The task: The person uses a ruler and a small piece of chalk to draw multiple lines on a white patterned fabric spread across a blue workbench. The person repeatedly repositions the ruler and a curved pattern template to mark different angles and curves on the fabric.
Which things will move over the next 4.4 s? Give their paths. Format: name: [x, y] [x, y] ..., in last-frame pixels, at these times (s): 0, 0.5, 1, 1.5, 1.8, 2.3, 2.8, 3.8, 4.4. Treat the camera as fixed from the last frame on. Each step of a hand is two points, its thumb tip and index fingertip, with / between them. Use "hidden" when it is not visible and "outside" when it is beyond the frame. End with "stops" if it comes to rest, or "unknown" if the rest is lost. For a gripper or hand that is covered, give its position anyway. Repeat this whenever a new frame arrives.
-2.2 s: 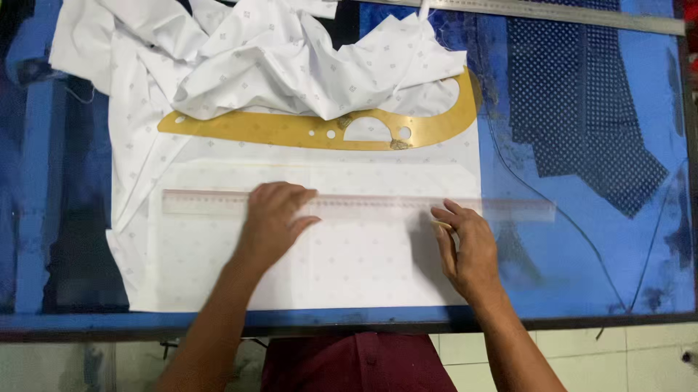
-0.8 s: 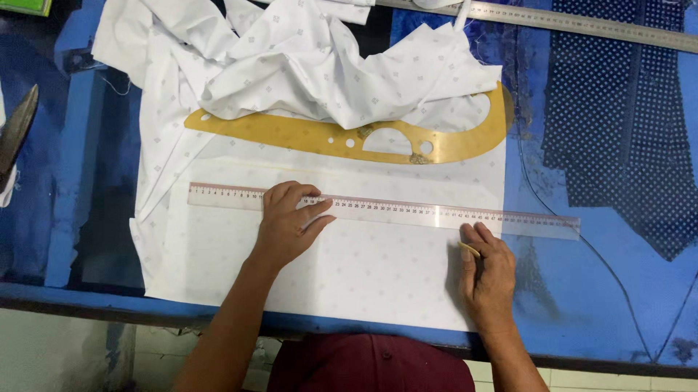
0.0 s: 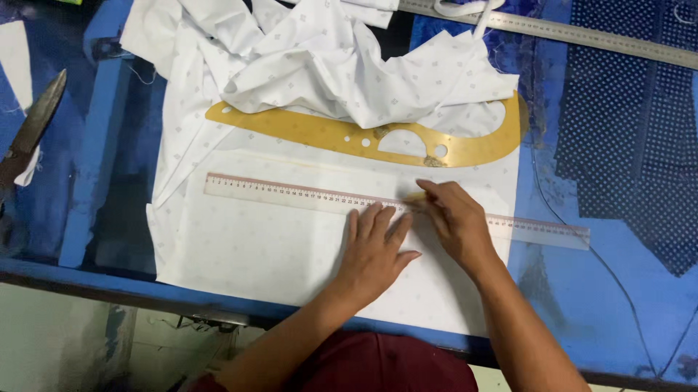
clear plastic ruler with red markings: [395, 210] [392, 209] [397, 211] [399, 213] [416, 217] [499, 346] outside outside outside
small yellow tailor's chalk: [416, 197] [389, 195] [472, 208] [539, 208] [570, 241] [542, 377] [526, 387] outside outside
left hand: [419, 253]/[408, 216] [418, 252]/[403, 226] [420, 254]/[406, 216] [400, 235]/[409, 218] [397, 224]/[388, 206] [480, 308]/[487, 288] [481, 282]/[491, 241] [485, 288]/[505, 247] [487, 286]/[502, 249]
right hand: [423, 204]/[418, 184] [394, 195]/[386, 189] [480, 214]/[467, 201] [546, 212]/[539, 205] [572, 245]/[569, 241] [552, 385]/[541, 377] unknown

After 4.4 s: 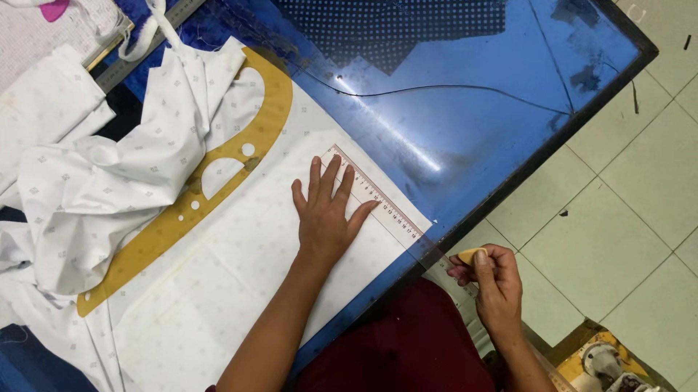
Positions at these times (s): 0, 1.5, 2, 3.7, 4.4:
clear plastic ruler with red markings: [460, 279] [439, 278] [444, 280] outside [256, 338]
small yellow tailor's chalk: [470, 256] [334, 142] [408, 215] [338, 332] [352, 352]
left hand: [376, 204]/[351, 170] [371, 202]/[347, 169] [374, 203]/[347, 172] outside [292, 321]/[281, 292]
right hand: [479, 256]/[474, 253] [336, 143]/[335, 135] [413, 219]/[404, 212] [342, 330]/[338, 330] [356, 354]/[351, 351]

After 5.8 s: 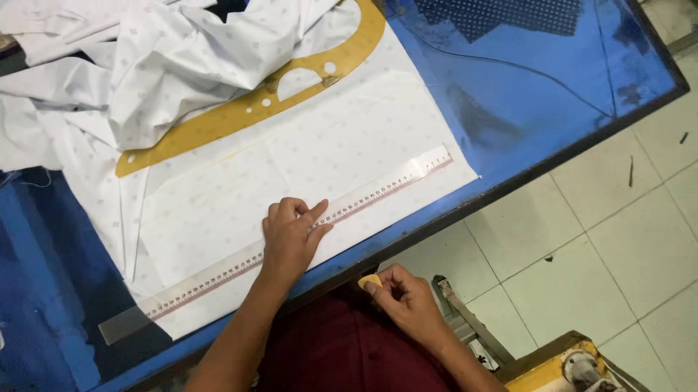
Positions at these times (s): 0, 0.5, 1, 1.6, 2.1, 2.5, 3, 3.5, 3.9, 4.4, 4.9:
small yellow tailor's chalk: [370, 282] [360, 230] [351, 224] [354, 232] [354, 269] [353, 264] [346, 259] stops
right hand: [369, 286]/[375, 291] [358, 232]/[362, 237] [350, 226]/[354, 227] [350, 240]/[360, 239] [349, 272]/[360, 278] [349, 267]/[355, 272] [343, 261]/[348, 264] stops

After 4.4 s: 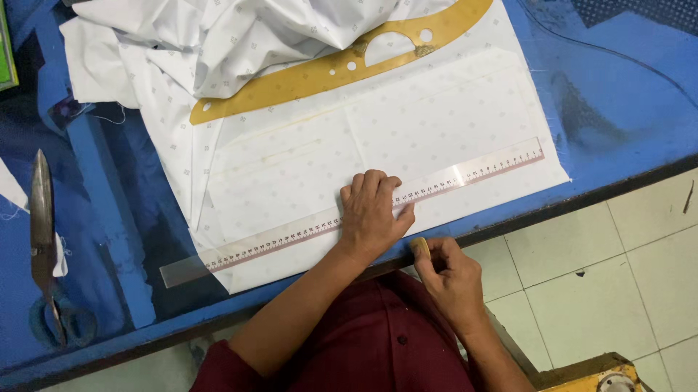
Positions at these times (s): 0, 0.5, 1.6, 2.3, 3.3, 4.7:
clear plastic ruler with red markings: [357, 211] [357, 211] [364, 214] [439, 147] [432, 254] [424, 238]
small yellow tailor's chalk: [420, 247] [419, 246] [407, 219] [499, 244] [460, 268] [401, 113]
left hand: [410, 206]/[397, 185] [403, 209]/[393, 186] [395, 214]/[389, 192] [425, 114]/[405, 104] [412, 211]/[396, 145] [411, 208]/[395, 149]
right hand: [417, 250]/[421, 253] [416, 250]/[421, 252] [406, 222]/[411, 222] [504, 253]/[498, 242] [463, 274]/[458, 272] [400, 114]/[406, 121]

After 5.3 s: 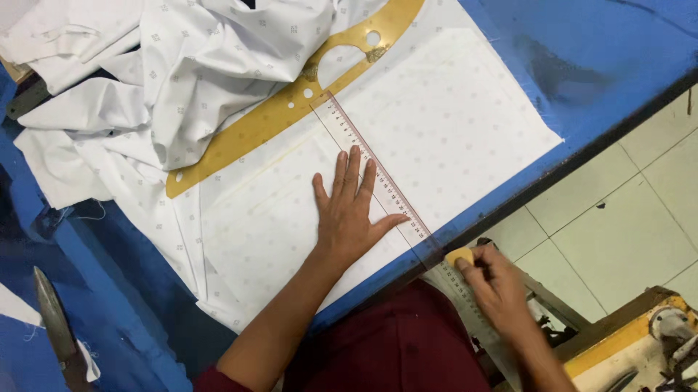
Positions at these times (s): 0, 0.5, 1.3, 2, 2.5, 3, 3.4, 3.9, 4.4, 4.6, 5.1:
clear plastic ruler with red markings: [430, 255] [410, 263] [406, 257] [409, 264] [468, 297] [478, 304] [475, 302] [468, 294] [451, 283] [450, 279] [459, 288]
small yellow tailor's chalk: [459, 257] [442, 274] [347, 143] [443, 267] [481, 297] [450, 268] [448, 265] [461, 261] [373, 126] [367, 130] [443, 147]
left hand: [405, 220]/[371, 161] [387, 232]/[353, 176] [383, 230]/[353, 180] [378, 214]/[354, 177] [381, 199]/[364, 168] [392, 204]/[374, 174] [386, 199]/[371, 169] [389, 197]/[372, 169] stops
right hand: [462, 264]/[458, 265] [445, 280]/[440, 273] [347, 147]/[353, 146] [443, 272]/[442, 275] [484, 302]/[478, 301] [454, 274]/[449, 273] [452, 270]/[448, 270] [467, 264]/[465, 261] [376, 130]/[370, 123] [369, 130]/[363, 126] [446, 154]/[438, 147]

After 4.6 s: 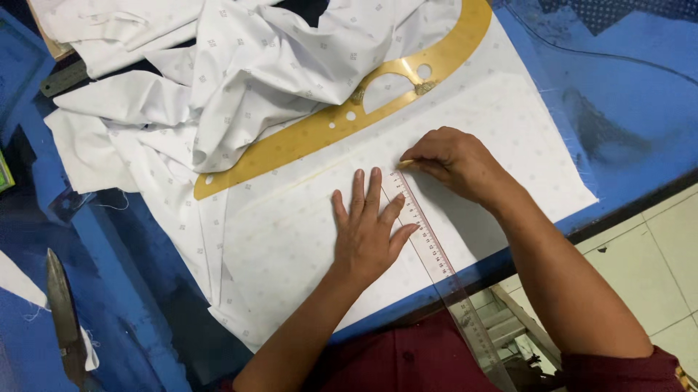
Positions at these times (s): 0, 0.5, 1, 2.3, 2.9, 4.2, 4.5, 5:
clear plastic ruler with red markings: [470, 327] [478, 337] [486, 348] [639, 147] [614, 144] [648, 143] [664, 153] [647, 173]
small yellow tailor's chalk: [406, 163] [482, 195] [475, 331] [583, 134] [533, 192] [648, 135] [661, 145] [677, 164]
left hand: [416, 227]/[401, 198] [413, 227]/[400, 200] [415, 227]/[400, 196] [480, 211]/[428, 171] [498, 210]/[455, 158] [554, 159]/[533, 123] [574, 177]/[529, 131] [545, 147]/[507, 109]
right hand: [408, 164]/[402, 159] [484, 203]/[477, 193] [476, 333]/[469, 331] [579, 133]/[587, 134] [520, 197]/[521, 198] [637, 137]/[634, 135] [652, 147]/[648, 145] [668, 167]/[666, 162]

